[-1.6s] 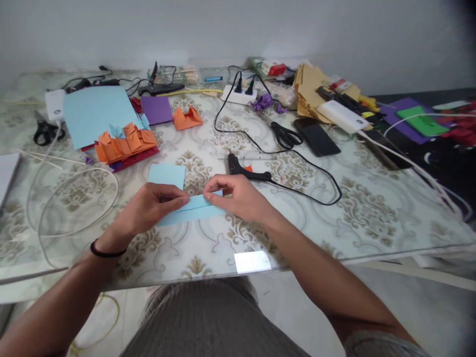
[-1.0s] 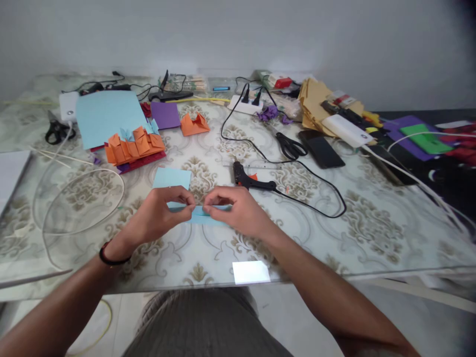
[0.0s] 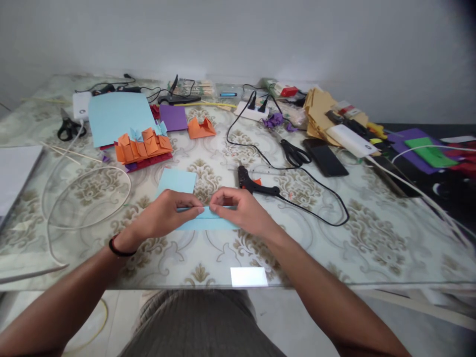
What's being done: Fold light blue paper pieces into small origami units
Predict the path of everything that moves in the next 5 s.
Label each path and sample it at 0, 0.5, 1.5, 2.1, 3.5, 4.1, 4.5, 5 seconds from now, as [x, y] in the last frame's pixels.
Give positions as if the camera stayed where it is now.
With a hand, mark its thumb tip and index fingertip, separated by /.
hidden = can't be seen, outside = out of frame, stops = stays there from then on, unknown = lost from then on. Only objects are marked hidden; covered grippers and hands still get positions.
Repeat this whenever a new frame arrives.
light blue folded paper: [207, 219] [206, 222] [204, 220] [208, 195] [214, 222] [212, 228] [211, 227] [217, 222]
left hand: [204, 208]/[204, 215] [201, 209]/[203, 214] [208, 216]/[185, 224] [201, 200]/[194, 209] [207, 210]/[201, 215] [202, 219]/[203, 221] [200, 216]/[198, 218] [193, 202]/[192, 204]
right hand: [210, 209]/[211, 210] [215, 214]/[214, 213] [213, 200]/[218, 205] [233, 180]/[238, 193] [209, 209]/[213, 213] [209, 219]/[210, 222] [212, 218]/[215, 221] [215, 213]/[217, 216]

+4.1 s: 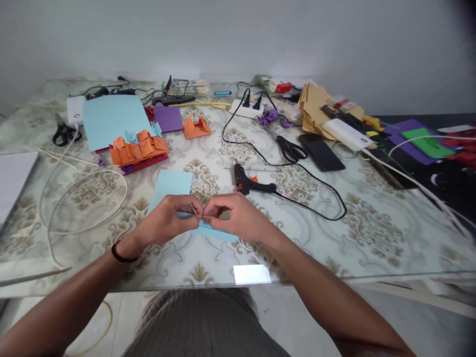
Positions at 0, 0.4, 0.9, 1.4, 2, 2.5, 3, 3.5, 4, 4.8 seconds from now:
light blue folded paper: [209, 228] [208, 227] [213, 222] [210, 224] [208, 221] [204, 221] [194, 196] [201, 208] [201, 219] [202, 200]
left hand: [198, 219]/[200, 221] [196, 217]/[195, 219] [189, 202]/[188, 204] [196, 207]/[191, 214] [202, 210]/[200, 213] [202, 219]/[201, 224] [194, 193]/[188, 201] [201, 204]/[194, 207] [193, 201]/[194, 207] [196, 198]/[189, 207]
right hand: [205, 219]/[207, 222] [208, 217]/[211, 221] [211, 213]/[213, 216] [209, 214]/[212, 218] [208, 209]/[209, 212] [211, 217]/[210, 219] [232, 183]/[231, 184] [202, 207]/[204, 200] [213, 204]/[207, 204] [209, 196]/[207, 199]

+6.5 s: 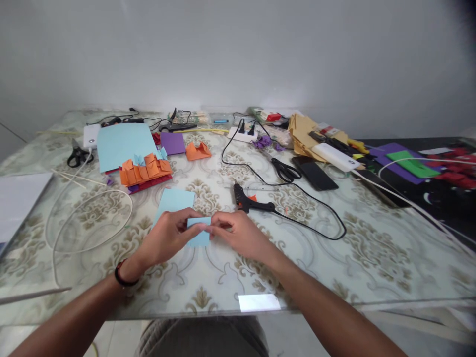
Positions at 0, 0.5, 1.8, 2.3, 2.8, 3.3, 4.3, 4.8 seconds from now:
light blue folded paper: [199, 232] [204, 227] [206, 238] [211, 242] [210, 230] [203, 238] [198, 243] [198, 246]
left hand: [205, 225]/[199, 232] [199, 217]/[196, 233] [205, 225]/[204, 226] [199, 220]/[200, 216] [194, 221]/[203, 222] [203, 220]/[193, 233] [205, 226]/[190, 241] [205, 231]/[189, 245]
right hand: [204, 227]/[212, 236] [210, 219]/[211, 230] [207, 225]/[215, 231] [216, 219]/[215, 214] [216, 223]/[215, 222] [211, 223]/[218, 220] [207, 223]/[211, 226] [204, 226]/[214, 234]

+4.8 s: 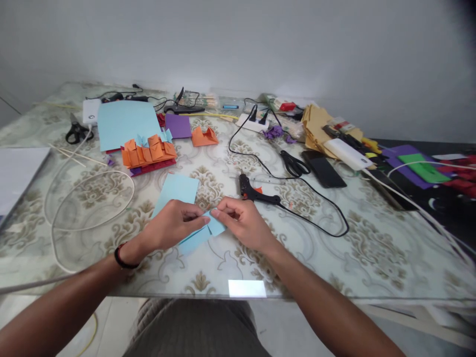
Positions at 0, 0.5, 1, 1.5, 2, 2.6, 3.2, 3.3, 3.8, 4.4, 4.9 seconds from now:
left hand: [209, 218]/[191, 231] [212, 226]/[187, 227] [207, 212]/[183, 219] [208, 213]/[183, 219] [211, 219]/[185, 224] [212, 219]/[187, 227] [211, 217]/[196, 232] [211, 217]/[193, 232] [208, 211]/[196, 226] [207, 217]/[208, 222] [205, 213]/[204, 219]
right hand: [209, 213]/[218, 222] [209, 214]/[211, 224] [209, 215]/[213, 221] [212, 210]/[214, 217] [212, 211]/[215, 218] [213, 211]/[214, 215] [214, 220]/[214, 220] [214, 220]/[215, 220] [218, 211]/[219, 211] [213, 221]/[213, 219] [221, 220]/[221, 218]

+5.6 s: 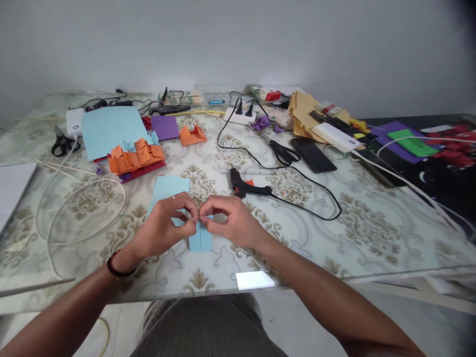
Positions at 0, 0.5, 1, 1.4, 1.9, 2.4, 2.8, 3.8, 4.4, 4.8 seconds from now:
light blue folded paper: [200, 235] [204, 230] [194, 217] [197, 226] [197, 222] [198, 222] [197, 224] [196, 223] [200, 221] [200, 221]
left hand: [195, 220]/[197, 221] [201, 218]/[196, 220] [194, 205]/[189, 205] [199, 215]/[197, 213] [201, 220]/[196, 224] [198, 212]/[191, 225] [202, 218]/[200, 225] [198, 210]/[195, 225] [199, 213]/[187, 229] [199, 212]/[184, 230]
right hand: [201, 220]/[200, 221] [205, 208]/[207, 209] [201, 226]/[186, 223] [201, 245]/[191, 244] [198, 228]/[208, 224] [200, 224]/[200, 206] [198, 226]/[197, 208] [198, 214]/[209, 219] [202, 207]/[207, 215] [204, 204]/[205, 212]

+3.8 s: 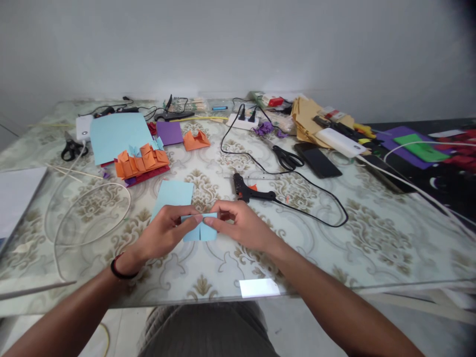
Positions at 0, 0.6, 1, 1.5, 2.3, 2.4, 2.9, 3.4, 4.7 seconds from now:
light blue folded paper: [200, 228] [204, 226] [205, 226] [199, 219] [201, 217] [201, 217] [203, 217] [200, 221] [202, 231]
left hand: [202, 216]/[199, 230] [203, 218]/[191, 234] [203, 217]/[188, 234] [197, 212]/[181, 229] [198, 211]/[188, 227] [198, 211]/[188, 227] [200, 213]/[187, 230] [201, 217]/[176, 227] [206, 225]/[181, 234]
right hand: [203, 219]/[213, 225] [206, 212]/[211, 221] [208, 209]/[209, 217] [202, 216]/[206, 220] [201, 220]/[205, 221] [201, 220]/[206, 221] [200, 225]/[205, 222] [205, 215]/[210, 219] [204, 217]/[205, 221]

